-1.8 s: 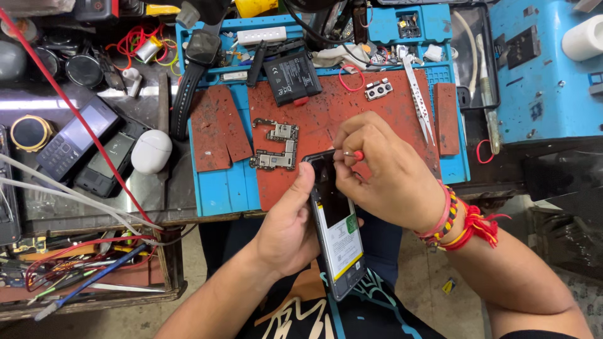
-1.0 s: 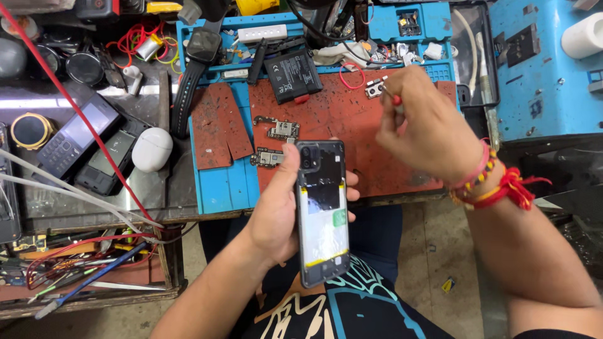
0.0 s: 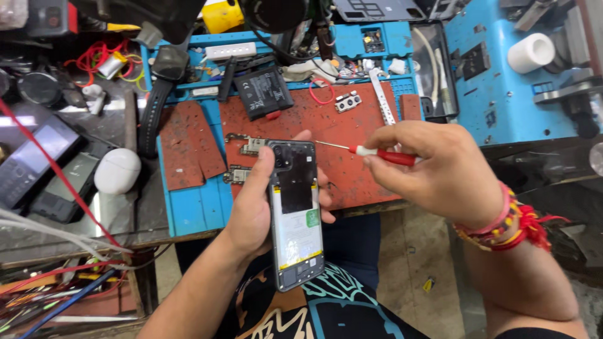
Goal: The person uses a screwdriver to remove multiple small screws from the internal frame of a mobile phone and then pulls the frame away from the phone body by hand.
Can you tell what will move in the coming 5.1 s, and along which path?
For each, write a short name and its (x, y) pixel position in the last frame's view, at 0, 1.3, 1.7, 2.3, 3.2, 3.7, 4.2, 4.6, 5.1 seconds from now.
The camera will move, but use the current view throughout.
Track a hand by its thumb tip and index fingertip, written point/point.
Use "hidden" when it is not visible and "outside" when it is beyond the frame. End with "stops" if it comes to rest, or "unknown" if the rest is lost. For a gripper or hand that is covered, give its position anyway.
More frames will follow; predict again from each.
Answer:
opened smartphone with exposed battery: (296, 214) (304, 212) (304, 203) stops
red and white precision screwdriver: (373, 153) (362, 145) (362, 128) (358, 129) stops
left hand: (260, 149)/(308, 133) (274, 147)/(313, 136) (276, 135)/(327, 148) (268, 136)/(309, 127) (268, 129)/(325, 136) (268, 131)/(328, 145) (271, 130)/(322, 130) (271, 133)/(316, 124) (273, 133)/(315, 125)
right hand: (368, 164)/(371, 145) (362, 158)/(356, 143) (365, 146)/(350, 123) (356, 142)/(352, 125) (360, 131)/(355, 119) (368, 135)/(353, 130) (353, 138)/(350, 119) (354, 136)/(352, 115) (354, 132)/(354, 120)

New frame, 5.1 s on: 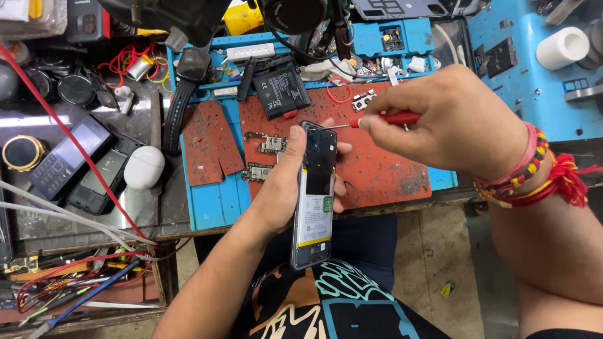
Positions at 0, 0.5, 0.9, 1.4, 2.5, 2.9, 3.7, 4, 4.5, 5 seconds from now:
red and white precision screwdriver: (373, 121) (372, 122) (370, 121) (369, 114) (368, 120) (370, 120) (372, 145) (390, 131) (385, 132) (383, 129)
left hand: (290, 128)/(330, 122) (287, 127)/(331, 124) (287, 125)/(338, 132) (286, 125)/(347, 149) (288, 124)/(346, 147) (288, 127)/(330, 126) (287, 127)/(330, 122) stops
right hand: (370, 126)/(371, 115) (375, 129)/(374, 119) (371, 132)/(367, 118) (372, 132)/(355, 91) (372, 133)/(359, 116) (375, 131)/(367, 119) (370, 160)/(373, 143) (385, 142)/(388, 131) (378, 141)/(381, 132) (386, 141)/(375, 133)

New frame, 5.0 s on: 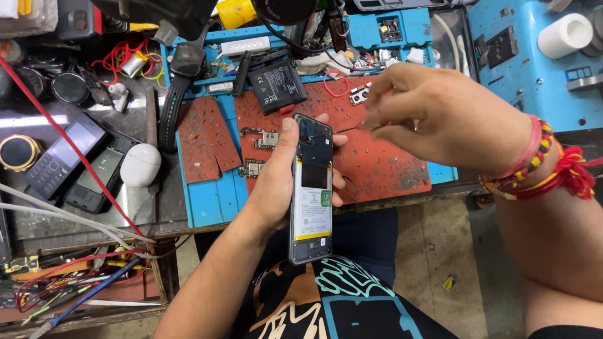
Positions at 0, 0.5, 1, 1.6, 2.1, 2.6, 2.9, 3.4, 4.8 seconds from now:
red and white precision screwdriver: (380, 123) (379, 121) (379, 123) (379, 125) (379, 125) (393, 100) (362, 122) (351, 129) (345, 134)
left hand: (283, 120)/(324, 115) (283, 121)/(325, 115) (281, 120)/(326, 117) (281, 120)/(325, 117) (281, 121)/(325, 117) (281, 122)/(323, 116) (282, 123)/(326, 117) (292, 127)/(335, 119) (295, 127)/(339, 147)
right hand: (383, 135)/(371, 128) (387, 120)/(382, 112) (385, 135)/(374, 125) (386, 140)/(375, 130) (377, 141)/(368, 107) (389, 112)/(380, 78) (354, 142)/(355, 123) (336, 137)/(349, 128) (330, 133)/(337, 124)

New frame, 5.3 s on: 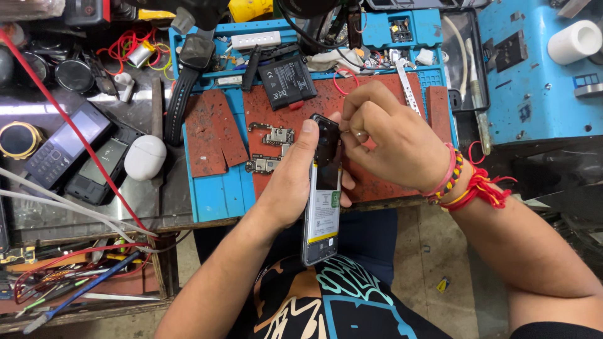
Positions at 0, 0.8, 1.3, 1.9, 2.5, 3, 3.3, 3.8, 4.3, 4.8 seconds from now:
red and white precision screwdriver: (364, 138) (366, 138) (363, 139) (374, 134) (350, 171) (366, 134) (362, 144) (347, 179) (346, 177) (386, 128)
left hand: (306, 123)/(343, 115) (314, 129)/(351, 160) (313, 126)/(353, 157) (304, 126)/(340, 119) (307, 124)/(347, 119) (302, 127)/(337, 117) (302, 125)/(345, 123) (304, 129)/(348, 144) (307, 130)/(349, 148) (284, 130)/(324, 112)
right hand: (343, 138)/(362, 129) (347, 135)/(354, 123) (345, 134)/(354, 125) (361, 142)/(373, 131) (331, 172)/(344, 163) (364, 138)/(363, 130) (360, 148)/(363, 139) (322, 166)/(338, 165) (327, 172)/(342, 166) (377, 139)/(387, 130)

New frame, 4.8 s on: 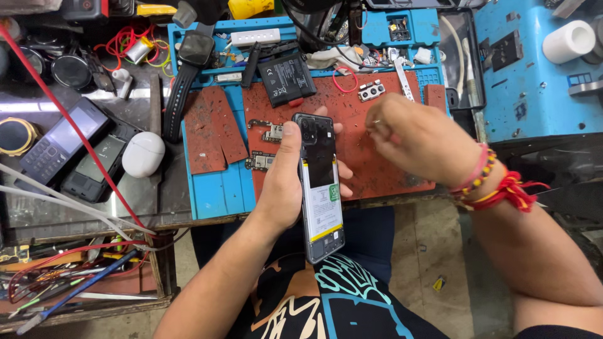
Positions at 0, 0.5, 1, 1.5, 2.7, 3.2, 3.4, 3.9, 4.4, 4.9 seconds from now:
opened smartphone with exposed battery: (319, 188) (312, 182) (301, 184) (304, 182) (312, 177) stops
red and white precision screwdriver: (385, 127) (400, 176) (373, 122) (413, 123) (389, 153) (387, 153) (385, 154) (384, 153) (384, 150) (384, 147)
left hand: (284, 128)/(324, 110) (261, 121)/(340, 134) (241, 132)/(315, 123) (245, 125)/(334, 134) (278, 121)/(334, 130) (280, 123)/(331, 128) (279, 125)/(332, 129) (282, 123)/(342, 138) stops
right hand: (377, 138)/(387, 129) (382, 199)/(390, 181) (371, 80)/(355, 104) (450, 89)/(421, 96) (383, 160)/(386, 148) (381, 161)/(385, 148) (380, 161)/(381, 149) (381, 162)/(381, 154) (393, 160)/(386, 150) (392, 160)/(379, 149)

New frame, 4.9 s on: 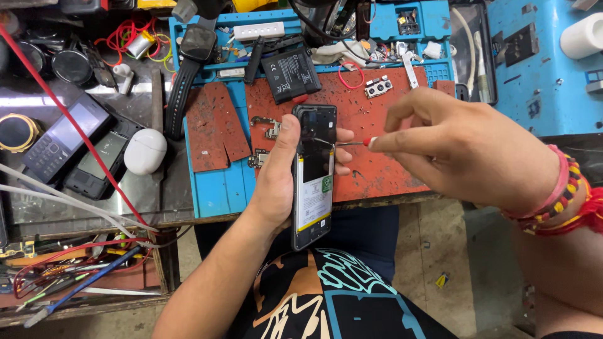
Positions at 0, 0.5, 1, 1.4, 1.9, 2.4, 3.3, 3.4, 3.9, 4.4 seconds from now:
opened smartphone with exposed battery: (314, 176) (315, 177) (315, 176) (315, 176) (315, 175) (315, 175) (320, 179) (321, 179) (317, 177) (299, 170)
red and white precision screwdriver: (387, 143) (389, 145) (390, 142) (388, 145) (393, 140) (364, 155) (351, 151) (351, 151) (380, 105) (393, 102)
left hand: (282, 118)/(341, 130) (283, 117)/(342, 132) (281, 115)/(346, 131) (280, 118)/(341, 129) (279, 117)/(339, 128) (280, 116)/(343, 130) (291, 123)/(340, 133) (292, 123)/(341, 134) (277, 125)/(334, 121) (237, 149)/(293, 108)
right hand: (395, 157)/(382, 146) (392, 159)/(384, 141) (385, 166)/(379, 117) (389, 158)/(380, 139) (400, 156)/(385, 146) (350, 154)/(358, 138) (341, 151)/(347, 140) (344, 150)/(348, 139) (378, 112)/(380, 99) (385, 105)/(393, 98)

